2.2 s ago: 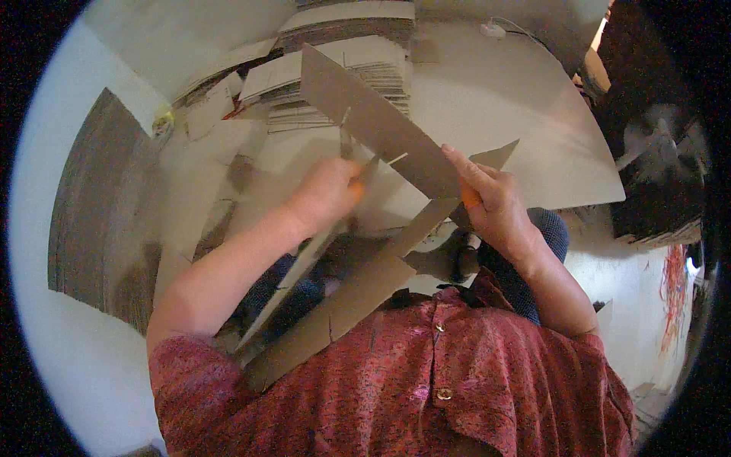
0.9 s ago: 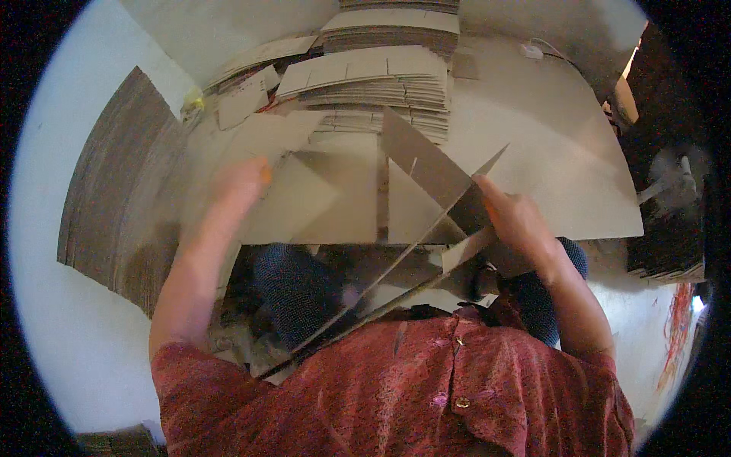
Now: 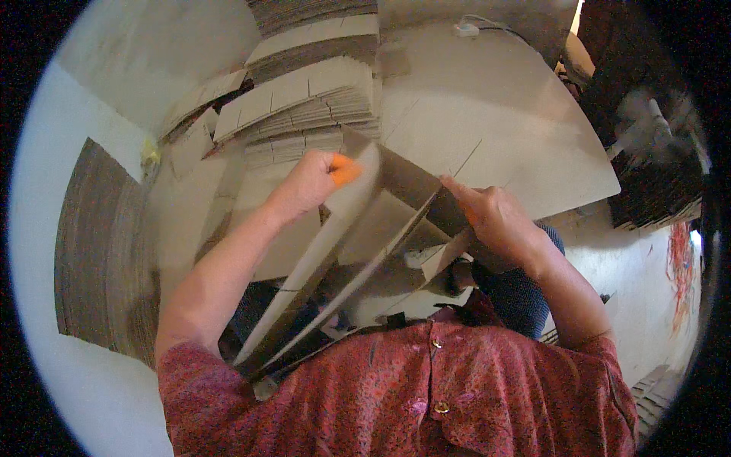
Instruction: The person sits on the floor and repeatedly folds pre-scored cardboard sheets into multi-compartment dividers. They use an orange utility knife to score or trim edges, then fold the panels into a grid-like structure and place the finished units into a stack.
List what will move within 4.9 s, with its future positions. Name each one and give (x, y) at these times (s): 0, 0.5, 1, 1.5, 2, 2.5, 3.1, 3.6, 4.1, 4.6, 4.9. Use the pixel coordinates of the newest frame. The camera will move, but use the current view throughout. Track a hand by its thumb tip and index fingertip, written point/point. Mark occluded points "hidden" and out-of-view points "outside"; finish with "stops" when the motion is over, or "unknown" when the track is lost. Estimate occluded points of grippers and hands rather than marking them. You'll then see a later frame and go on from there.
short slotted cardboard strip: (411, 185) (456, 115) (501, 121) (497, 115) (497, 115) (497, 115) (497, 115) (497, 115) (503, 138) (505, 115) (508, 115)
long slotted cardboard strip: (423, 283) (416, 218) (436, 202) (427, 212) (427, 212) (427, 212) (427, 212) (427, 212) (444, 221) (452, 195) (451, 195)
long slotted cardboard strip: (371, 265) (396, 192) (425, 164) (407, 172) (388, 181) (388, 181) (401, 168) (383, 180) (413, 171) (413, 147) (414, 146)
long slotted cardboard strip: (314, 249) (383, 163) (429, 129) (396, 139) (367, 149) (347, 149) (381, 143) (406, 127) (428, 114) (402, 114) (403, 114)
short slotted cardboard strip: (291, 91) (297, 91) (304, 82) (447, 117) (479, 90) (470, 123) (466, 133) (475, 130) (462, 155) (465, 131) (468, 131)
left hand: (354, 168)/(350, 170) (313, 113)/(304, 89) (291, 96)/(294, 94) (436, 184)/(456, 161) (353, 157)/(349, 156) (327, 150)/(325, 149) (460, 187)/(460, 176) (424, 154)/(426, 138) (412, 124)/(405, 107) (312, 90)/(307, 84) (301, 92)/(300, 88)
right hand: (474, 209)/(451, 176) (480, 122)/(471, 113) (471, 144)/(479, 121) (518, 152)/(502, 140) (546, 157)/(542, 146) (533, 166)/(528, 159) (504, 186)/(503, 175) (507, 203)/(519, 159) (501, 211)/(490, 170) (508, 174)/(494, 137) (504, 171)/(498, 136)

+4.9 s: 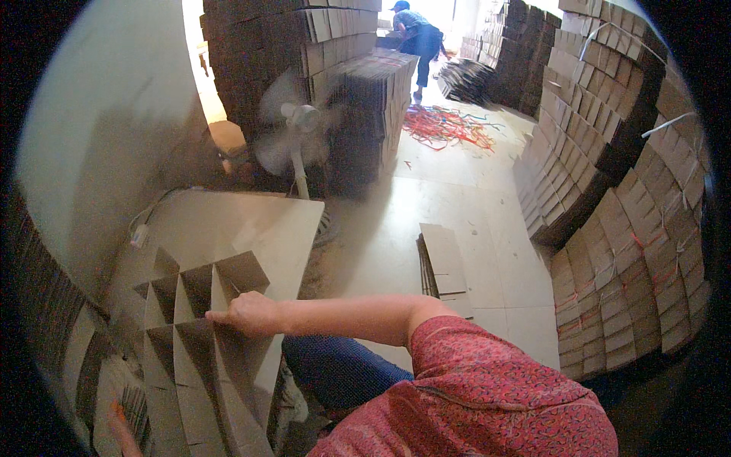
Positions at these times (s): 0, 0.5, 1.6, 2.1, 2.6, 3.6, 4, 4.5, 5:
short slotted cardboard strip: (201, 283) (191, 279) (191, 279) (191, 279) (191, 279) (194, 289) (186, 301) (150, 351) (163, 314)
long slotted cardboard strip: (232, 388) (217, 426) (217, 426) (217, 426) (217, 426) (217, 394) (208, 384) (210, 448) (215, 384)
long slotted cardboard strip: (188, 377) hidden (203, 413) (202, 414) (196, 414) (181, 377) (174, 377) (182, 456) (174, 397)
long slotted cardboard strip: (157, 377) hidden (172, 422) (158, 422) (160, 421) (150, 376) (144, 365) (165, 446) (146, 402)
short slotted cardboard strip: (194, 331) hidden (185, 343) (185, 343) (185, 343) (191, 340) (185, 353) (155, 373) (175, 343)
short slotted cardboard strip: (108, 411) (148, 377) (174, 399) (173, 400) (171, 397) (194, 392) (193, 402) (188, 392) (184, 384)
short slotted cardboard strip: hidden (104, 421) (104, 421) (104, 421) (104, 421) (112, 420) (118, 417) (157, 415) (192, 427)
left hand: (112, 399)/(109, 396) (203, 407)/(175, 381) (164, 398)/(148, 393) (188, 408)/(181, 403) (153, 409)/(151, 409) (118, 420)/(109, 416) (142, 437)/(134, 423) (104, 406)/(93, 396) (145, 424)/(139, 422)
right hand: (239, 324)/(209, 310) (194, 336)/(190, 338) (251, 363)/(220, 345) (248, 363)/(207, 360) (248, 357)/(209, 355) (223, 386)/(201, 368) (192, 416)/(191, 407) (219, 401)/(207, 393) (251, 412)/(246, 407)

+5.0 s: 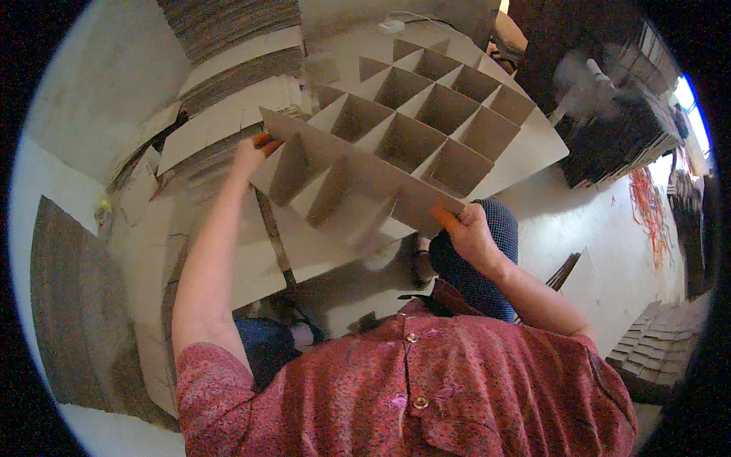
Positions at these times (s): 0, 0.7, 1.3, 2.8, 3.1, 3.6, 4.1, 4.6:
short slotted cardboard strip: (466, 78) (507, 93) (477, 111) hidden hidden hidden hidden hidden
long slotted cardboard strip: (428, 166) (473, 154) hidden hidden hidden hidden hidden hidden
long slotted cardboard strip: (371, 139) (429, 119) hidden hidden hidden hidden hidden hidden
long slotted cardboard strip: (326, 120) (382, 100) hidden hidden hidden hidden hidden hidden
short slotted cardboard strip: (440, 105) (475, 113) hidden hidden hidden hidden hidden hidden
short slotted cardboard strip: (405, 137) (427, 146) hidden hidden hidden hidden hidden hidden
short slotted cardboard strip: (360, 174) (391, 185) (453, 245) hidden hidden hidden hidden hidden
short slotted cardboard strip: (223, 120) (223, 120) (223, 120) (207, 135) (238, 218) (295, 231) (223, 235) (270, 268)
long slotted cardboard strip: hidden hidden hidden hidden hidden (142, 299) (247, 340) (315, 314)
left hand: (279, 141)/(270, 136) (285, 154)/(291, 145) (381, 204)/(382, 177) (223, 137)/(225, 131) (302, 218)/(309, 197) (156, 280)/(147, 279) (262, 271)/(259, 264) (199, 253)/(179, 240)
right hand: (435, 215)/(431, 208) (441, 201)/(454, 157) (426, 203)/(424, 175) (497, 254)/(502, 239) (421, 245)/(402, 229) (392, 259)/(390, 258) (362, 253)/(360, 248) (370, 263)/(367, 233)

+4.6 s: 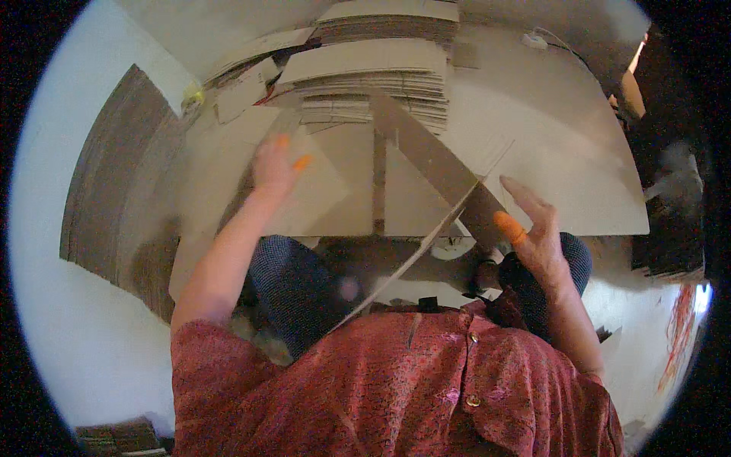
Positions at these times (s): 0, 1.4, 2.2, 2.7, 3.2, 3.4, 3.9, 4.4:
short slotted cardboard strip: (440, 166) (421, 135) (414, 161) (428, 170) (432, 140) (453, 137) (518, 135) (541, 111)
long slotted cardboard strip: (423, 246) (418, 265) (425, 266) (426, 277) (429, 268) (442, 269) (459, 249) (475, 207)
long slotted cardboard strip: (228, 171) (368, 254) (367, 252) (387, 266) (401, 258) (425, 251) (455, 207) (475, 166)
long slotted cardboard strip: hidden (229, 178) (216, 186) (223, 183) (319, 229) (328, 226) (421, 181) (455, 146)
left hand: (301, 160)/(284, 142) (395, 188)/(398, 176) (248, 175)/(233, 172) (248, 170)/(237, 170) (360, 160)/(353, 159) (378, 160)/(369, 160) (411, 98)/(394, 85) (401, 67)/(395, 59)
right hand: (494, 213)/(498, 186) (497, 193)/(493, 185) (473, 192)/(456, 154) (489, 208)/(476, 175) (504, 204)/(493, 168) (519, 202)/(509, 166) (548, 164)/(537, 135) (563, 120)/(560, 102)

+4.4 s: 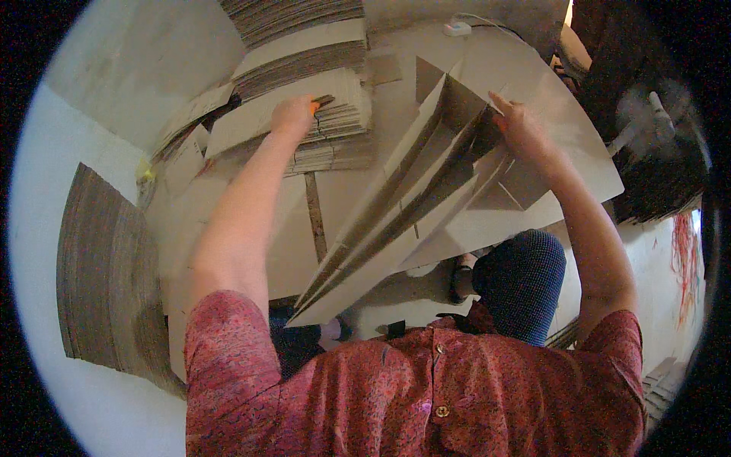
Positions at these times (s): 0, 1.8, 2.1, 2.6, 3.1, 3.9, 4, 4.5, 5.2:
short slotted cardboard strip: (471, 114) (507, 130) stops
long slotted cardboard strip: (423, 234) (434, 253) (437, 241) (428, 263) (447, 243) stops
long slotted cardboard strip: (400, 206) hidden (373, 239) stops
long slotted cardboard strip: (371, 194) (341, 212) (341, 212) (341, 212) (323, 212) (337, 181) (337, 181) (324, 185) (302, 192)
short slotted cardboard strip: (280, 109) (441, 161) (445, 160) (447, 180) (446, 182) (471, 165) stops
short slotted cardboard strip: hidden (283, 119) (283, 119) (283, 119) (283, 119) (271, 115) (269, 115) (443, 148) (418, 196)
left hand: (318, 108)/(311, 101) (427, 229)/(417, 204) (443, 233)/(440, 223) (444, 221)/(435, 202) (363, 174)/(351, 167) (300, 113)/(298, 107) (296, 109)/(295, 107) (395, 161)/(395, 132) (321, 142)/(308, 127)
right hand: (497, 116)/(491, 97) (528, 214)/(524, 204) (524, 222)/(522, 213) (516, 241)/(518, 222) (525, 237)/(511, 198) (529, 190)/(526, 157) (526, 182)/(530, 147) (513, 158)/(503, 150) (492, 236)/(490, 229)

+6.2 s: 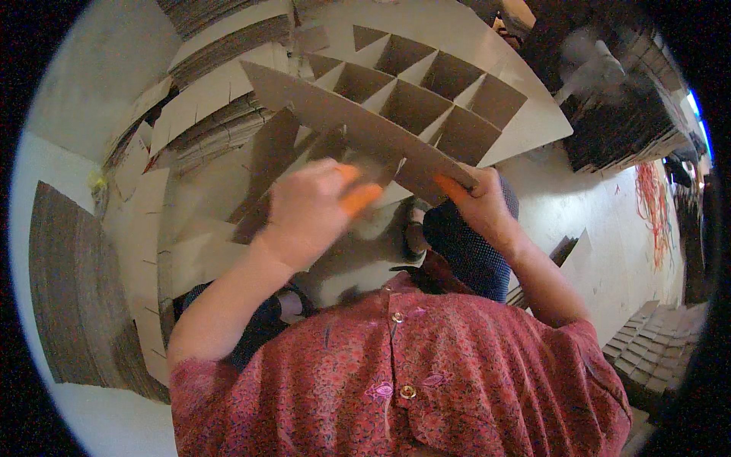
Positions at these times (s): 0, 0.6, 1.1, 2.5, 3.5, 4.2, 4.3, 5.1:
short slotted cardboard strip: (443, 71) (443, 71) (437, 65) (426, 74) (420, 54) (682, 235) (669, 263) hidden
long slotted cardboard strip: (377, 200) (378, 194) (395, 181) (350, 204) (415, 137) hidden hidden hidden
long slotted cardboard strip: (303, 160) (322, 156) (321, 167) (289, 186) (395, 113) hidden hidden hidden
long slotted cardboard strip: (257, 154) (257, 154) (269, 156) (230, 186) (376, 96) hidden hidden hidden
short slotted cardboard strip: (356, 126) (353, 126) (354, 123) (348, 126) (399, 141) hidden hidden hidden
short slotted cardboard strip: (208, 97) (208, 97) (208, 97) (312, 155) (384, 200) (608, 311) (602, 327) hidden
left hand: (362, 187)/(345, 172) (312, 158)/(304, 153) (254, 112)/(249, 106) (216, 140)/(214, 133) (329, 149)/(362, 143) unknown
right hand: (438, 182)/(438, 156) (448, 183)/(417, 142) (456, 166)/(423, 129) (413, 181)/(411, 177) (387, 191)/(400, 148) (620, 282)/(646, 261) (613, 300)/(636, 283) (527, 248)/(528, 240)

